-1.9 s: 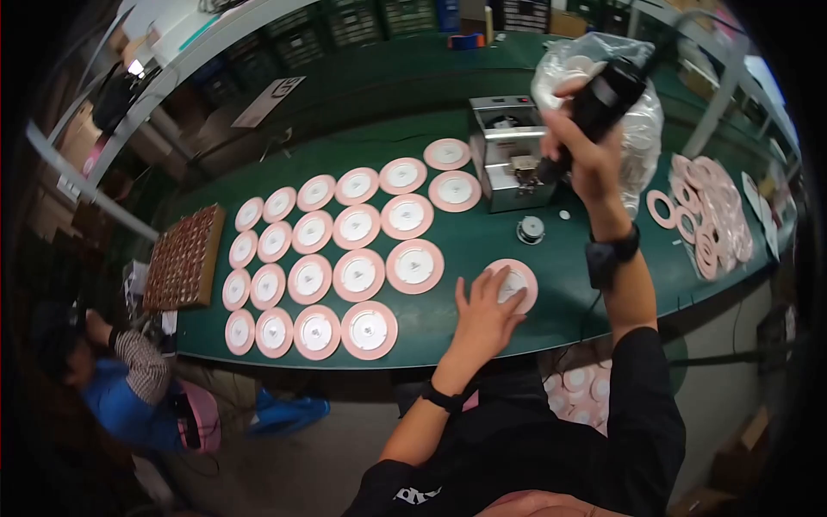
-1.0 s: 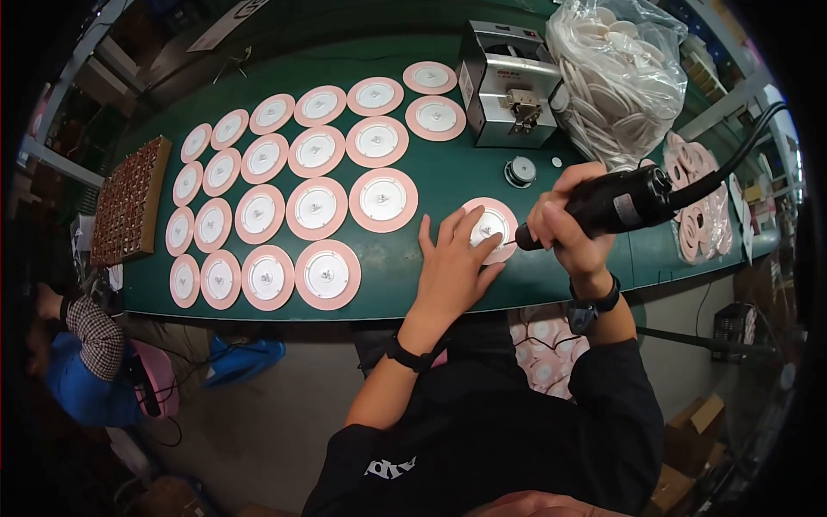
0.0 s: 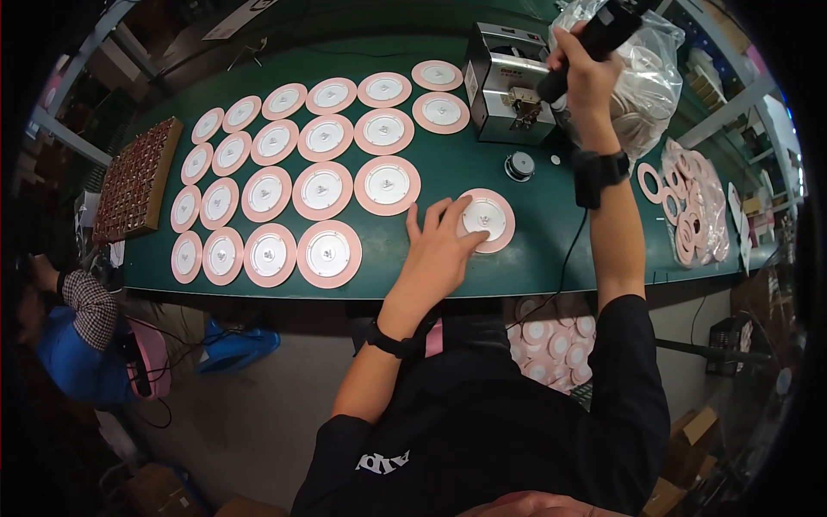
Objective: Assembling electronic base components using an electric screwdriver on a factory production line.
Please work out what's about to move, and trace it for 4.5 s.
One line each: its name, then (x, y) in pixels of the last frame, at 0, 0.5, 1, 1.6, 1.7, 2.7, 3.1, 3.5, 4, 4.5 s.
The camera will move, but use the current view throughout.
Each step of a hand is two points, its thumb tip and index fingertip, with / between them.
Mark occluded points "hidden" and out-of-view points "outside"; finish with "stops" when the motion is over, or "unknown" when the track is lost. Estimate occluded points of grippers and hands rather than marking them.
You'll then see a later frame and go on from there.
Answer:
black electric screwdriver: (598, 39) (601, 175) (574, 161) (582, 164) (578, 166) (596, 71) (612, 184) (591, 176) (631, 228) (631, 229)
left hand: (477, 253)/(482, 234) (495, 256)/(495, 227) (495, 258)/(496, 227) (496, 256)/(496, 217) (498, 257)/(497, 220) (483, 251)/(488, 233) (504, 260)/(503, 236) (503, 258)/(504, 236) (506, 263)/(507, 250) unknown
right hand: (557, 31)/(569, 25) (553, 169)/(565, 151) (523, 165)/(536, 144) (538, 162)/(550, 143) (531, 165)/(545, 155) (563, 60)/(572, 58) (563, 181)/(574, 169) (541, 184)/(555, 172) (605, 222)/(611, 201) (612, 224)/(616, 204)

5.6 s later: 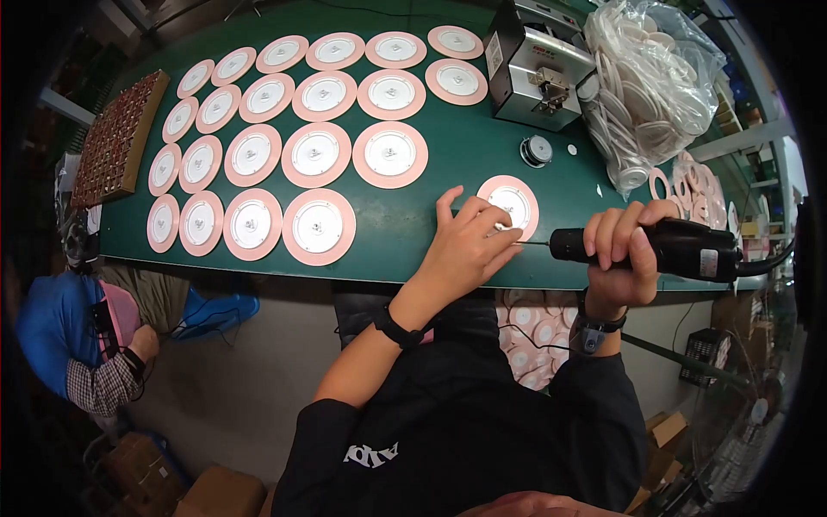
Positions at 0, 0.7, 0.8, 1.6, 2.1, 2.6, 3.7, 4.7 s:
black electric screwdriver: (659, 248) (627, 203) (630, 202) (748, 212) (632, 47) (614, 199) (605, 192) (653, 54)
pink and white round base: (390, 154) (390, 154) (390, 154) (387, 155) (481, 198) stops
left hand: (514, 252)/(516, 235) (503, 253)/(511, 221) (504, 257)/(512, 224) (449, 220)/(427, 178) (491, 240)/(488, 213) (480, 236)/(483, 209) (480, 239)/(486, 215) (477, 238)/(485, 202)
right hand: (641, 239)/(645, 212) (577, 185)/(595, 182) (580, 186)/(597, 183) (738, 176)/(747, 130) (596, 28)/(607, 29) (558, 189)/(579, 164) (547, 186)/(567, 157) (622, 31)/(635, 27)

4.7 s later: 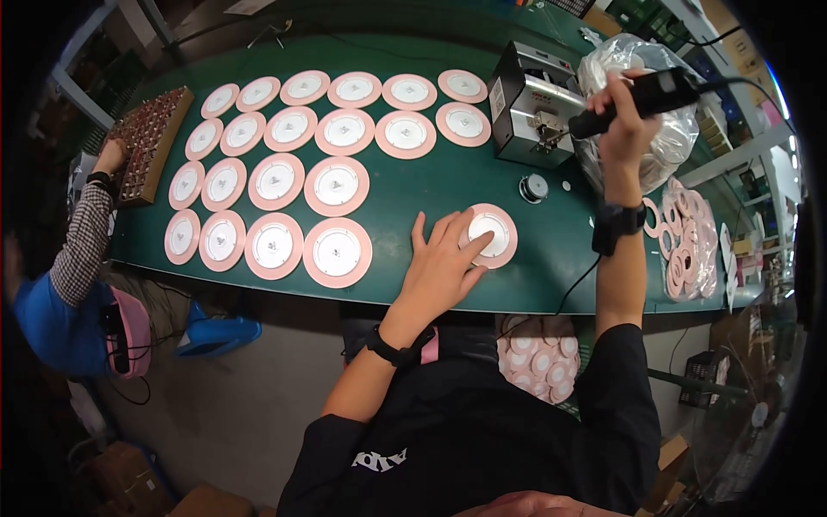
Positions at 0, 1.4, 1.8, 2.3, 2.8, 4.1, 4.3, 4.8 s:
black electric screwdriver: (640, 100) (600, 195) (600, 203) (631, 90) (595, 177) (636, 96) (616, 86) (579, 201)
left hand: (483, 271)/(491, 239) (483, 275)/(476, 223) unknown
right hand: (613, 81)/(625, 75) (554, 189)/(570, 177) (553, 198)/(570, 187) (609, 70)/(620, 63) (554, 167)/(568, 150) (596, 72)/(608, 76) (583, 77)/(594, 78) (526, 202)/(540, 187)

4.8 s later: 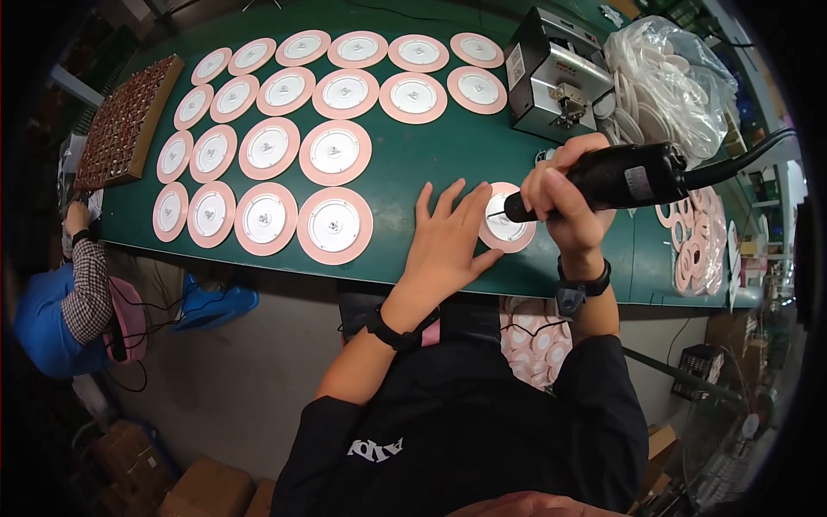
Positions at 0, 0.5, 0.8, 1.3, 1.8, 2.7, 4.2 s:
black electric screwdriver: (607, 181) (592, 181) (594, 176) (594, 182) (580, 161) (727, 173) (657, 91)
pink and white round base: (505, 217) (506, 217) (507, 217) (507, 218) (506, 219) (551, 290) hidden
pink and white round base: (477, 89) (477, 89) (477, 89) (477, 89) (477, 89) (477, 89) (479, 200)
pink and white round base: (413, 97) (413, 97) (413, 97) (413, 97) (413, 97) (413, 97) (403, 210)
pink and white round base: (417, 53) (417, 53) (417, 53) (417, 53) (417, 53) (417, 53) (429, 145)
right hand: (549, 176)/(565, 161) (525, 180)/(548, 171) (531, 171)/(545, 132) (530, 179)/(543, 133) (511, 167)/(537, 158) (697, 144)/(695, 112) (629, 70)/(635, 69)

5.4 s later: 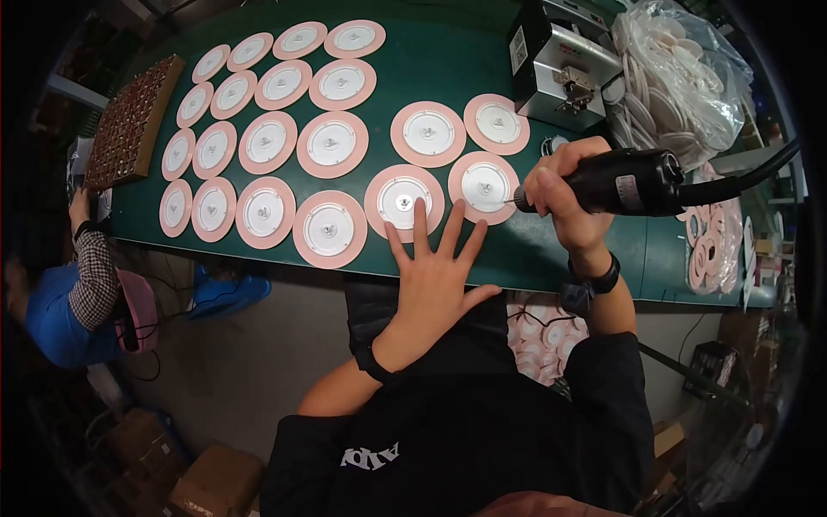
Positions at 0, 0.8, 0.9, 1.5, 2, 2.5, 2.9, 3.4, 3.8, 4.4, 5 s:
black electric screwdriver: (610, 184) (682, 62) (659, 48) (668, 194) (638, 182) (691, 125) (665, 65) (629, 178) (621, 161) (631, 174) (623, 156)
pink and white round base: hidden (502, 218) (512, 220) (543, 215) (541, 213) (541, 215) (541, 216) (541, 214) hidden hidden (538, 215)
pink and white round base: hidden (423, 207) (467, 201) stops
right hand: (539, 172)/(561, 163) (642, 32)/(654, 26) (629, 26)/(641, 22) (621, 172)/(637, 155) (585, 169)/(608, 162) (637, 91)/(656, 83) (622, 49)/(638, 52) (577, 159)/(601, 144) (567, 149)/(590, 136) (576, 155)/(601, 130) (575, 139)/(596, 128)

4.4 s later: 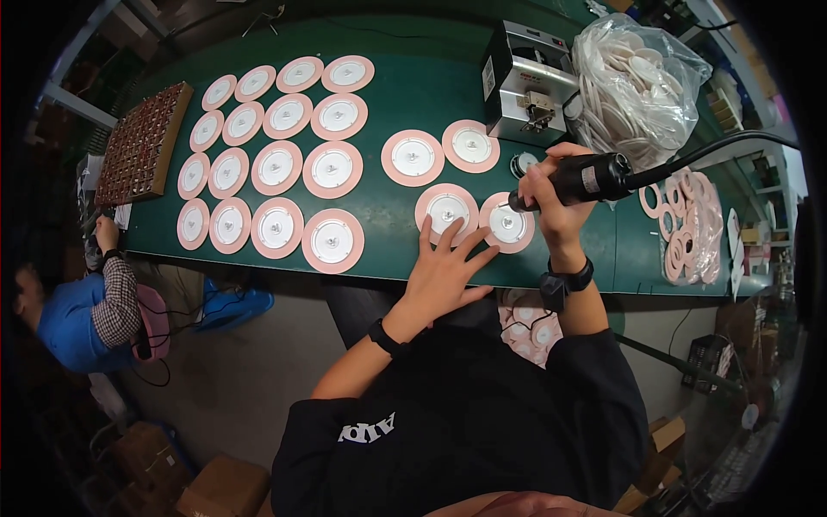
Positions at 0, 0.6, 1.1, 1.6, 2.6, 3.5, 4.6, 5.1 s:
black electric screwdriver: (578, 181) (573, 166) (606, 76) (577, 213) (574, 223) (643, 234) (585, 184) (563, 191)
pink and white round base: hidden (505, 221) (507, 223) (506, 222) (505, 221) (532, 255) hidden hidden
pink and white round base: (446, 215) (446, 215) (446, 215) (446, 215) (446, 215) (446, 215) (467, 213) (468, 214)
right hand: (530, 170)/(550, 147) (530, 157)/(548, 145) (567, 65)/(584, 61) (527, 203)/(544, 185) (524, 212)/(545, 193) (619, 213)/(633, 200) (542, 166)/(559, 149) (512, 182)/(532, 171)

